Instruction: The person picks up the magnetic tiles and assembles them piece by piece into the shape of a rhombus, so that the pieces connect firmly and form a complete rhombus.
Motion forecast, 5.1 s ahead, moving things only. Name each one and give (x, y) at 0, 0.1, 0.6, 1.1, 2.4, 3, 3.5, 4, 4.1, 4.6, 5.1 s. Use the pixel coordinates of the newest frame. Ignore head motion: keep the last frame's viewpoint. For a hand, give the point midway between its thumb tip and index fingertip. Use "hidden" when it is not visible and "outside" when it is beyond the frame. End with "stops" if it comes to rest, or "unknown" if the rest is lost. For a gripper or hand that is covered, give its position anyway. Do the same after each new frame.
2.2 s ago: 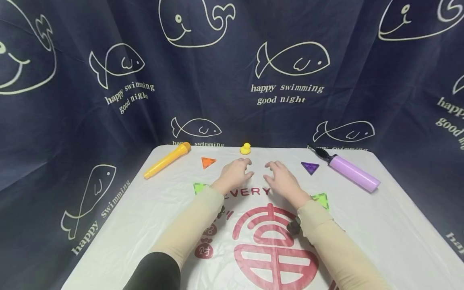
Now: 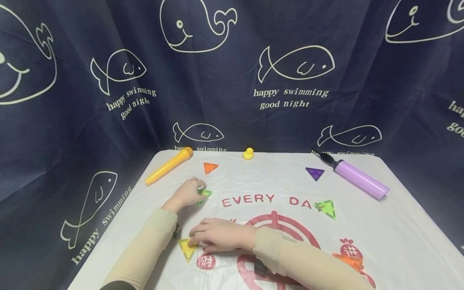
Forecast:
yellow triangular magnetic tile: (188, 248) (188, 248) (192, 246) (227, 224) (269, 198) (259, 198) (255, 197) stops
green triangular magnetic tile: (205, 195) (205, 195) (205, 194) (205, 194) (205, 193) (228, 187) (243, 187) (250, 187) stops
left hand: (211, 193) (211, 193) (210, 194) (209, 196) (208, 193) (229, 185) (243, 186) (251, 190) (251, 191) (251, 192) (235, 181)
right hand: (199, 251) (198, 252) (200, 251) (234, 230) (275, 203) (267, 204) stops

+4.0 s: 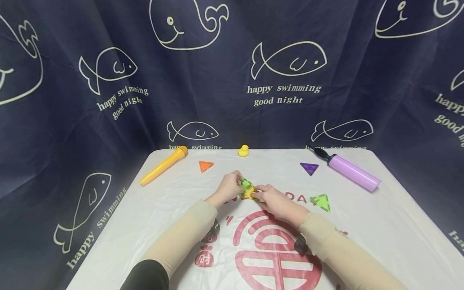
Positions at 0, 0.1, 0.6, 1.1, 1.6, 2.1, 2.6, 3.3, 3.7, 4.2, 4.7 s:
orange triangular magnetic tile: (205, 166) (205, 166) (205, 166) (205, 166) (207, 166) (205, 166) (206, 165) (210, 170) (219, 178) (228, 191) (237, 193)
left hand: (247, 187) (247, 188) (247, 189) (231, 179) (208, 166) (201, 167) (205, 167) (212, 171) (217, 178) (230, 191) (241, 194)

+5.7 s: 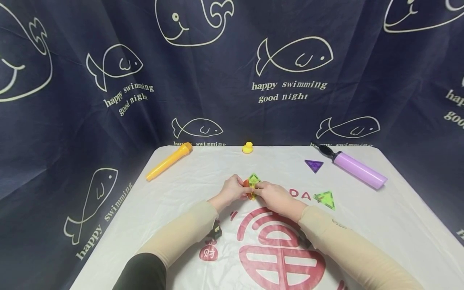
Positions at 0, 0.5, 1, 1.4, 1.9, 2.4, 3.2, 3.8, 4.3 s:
yellow triangular magnetic tile: (253, 191) (254, 191) (253, 192) (253, 193) (253, 193) (251, 193) (221, 190) stops
green triangular magnetic tile: (254, 180) (254, 179) (254, 182) (254, 182) (255, 183) (251, 184) (220, 182) stops
orange triangular magnetic tile: (246, 185) (247, 184) (247, 184) (248, 185) (247, 185) (244, 185) (212, 183) stops
green triangular magnetic tile: (326, 198) (326, 198) (326, 198) (326, 198) (326, 198) (326, 198) (324, 199) (321, 200) (292, 200)
left hand: (252, 188) (253, 185) (255, 187) (255, 187) (254, 185) (251, 189) (220, 186) (213, 198) (231, 211)
right hand: (260, 196) (260, 196) (260, 195) (260, 196) (259, 197) (277, 197) (325, 200) (323, 201) (294, 201)

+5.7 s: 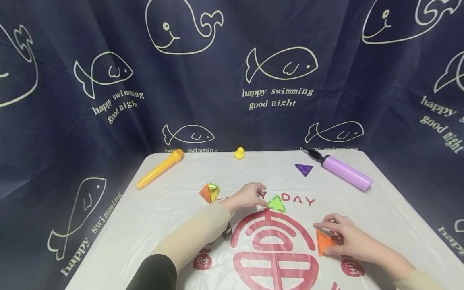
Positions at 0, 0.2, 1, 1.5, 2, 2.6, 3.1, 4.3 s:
green triangular magnetic tile: (276, 205) (277, 204) (277, 202) (265, 203) (254, 205) (255, 204) (256, 204) (257, 208)
orange triangular magnetic tile: (326, 242) (327, 244) (314, 226) (294, 211) (273, 197) (262, 194) (261, 193) (256, 202)
left hand: (271, 198) (278, 198) (285, 203) (271, 204) (259, 206) stops
right hand: (322, 240) (323, 246) (314, 229) (298, 213) (277, 196) (270, 192) (267, 195) (284, 194)

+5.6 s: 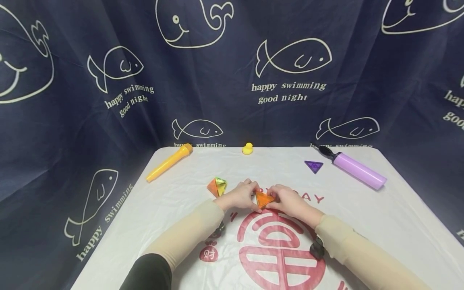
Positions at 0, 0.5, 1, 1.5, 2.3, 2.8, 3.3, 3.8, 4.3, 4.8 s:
orange triangular magnetic tile: (263, 199) (262, 196) (264, 190) (264, 189) (265, 189) (265, 190) (262, 188) stops
purple triangular magnetic tile: (314, 166) (314, 166) (314, 166) (314, 166) (314, 166) (314, 166) (314, 166) (312, 164) (310, 168) (299, 180)
left hand: (265, 203) (265, 203) (265, 202) (265, 202) (265, 202) (265, 202) (262, 199) (261, 198) (264, 194) (265, 192)
right hand: (271, 202) (271, 200) (273, 197) (274, 197) (276, 197) (276, 197) (305, 171) (318, 164) (316, 169) (303, 181)

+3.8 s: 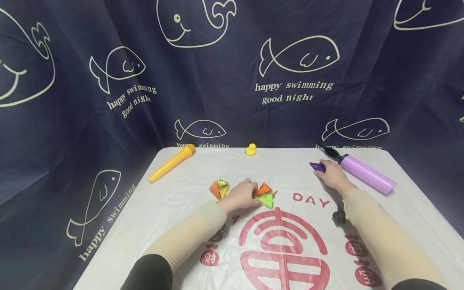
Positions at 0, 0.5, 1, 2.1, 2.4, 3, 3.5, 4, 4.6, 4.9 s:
yellow triangular magnetic tile: (223, 191) (223, 191) (223, 191) (223, 191) (223, 191) (223, 191) (223, 191) (223, 191) (224, 191) (238, 193)
green triangular magnetic tile: (223, 184) (223, 184) (223, 184) (223, 184) (223, 184) (223, 184) (223, 184) (223, 184) (223, 183) (238, 185)
orange triangular magnetic tile: (215, 189) (215, 189) (215, 189) (215, 189) (215, 189) (215, 189) (215, 189) (215, 189) (216, 187) (232, 189)
orange triangular magnetic tile: (263, 189) (263, 189) (263, 188) (262, 185) (262, 185) (264, 190) (262, 192) (262, 191) (271, 186) (272, 185)
purple triangular magnetic tile: (318, 167) (315, 171) (303, 184) (280, 191) (278, 190) (276, 190) (276, 191) (273, 193) (279, 193) (279, 194)
left hand: (264, 201) (267, 197) (268, 194) (269, 193) (269, 194) (269, 195) (251, 207) (212, 204) (227, 190) (240, 191)
right hand: (324, 166) (321, 171) (307, 184) (285, 188) (282, 187) (277, 190) (276, 191) (277, 194) (282, 195) (283, 194)

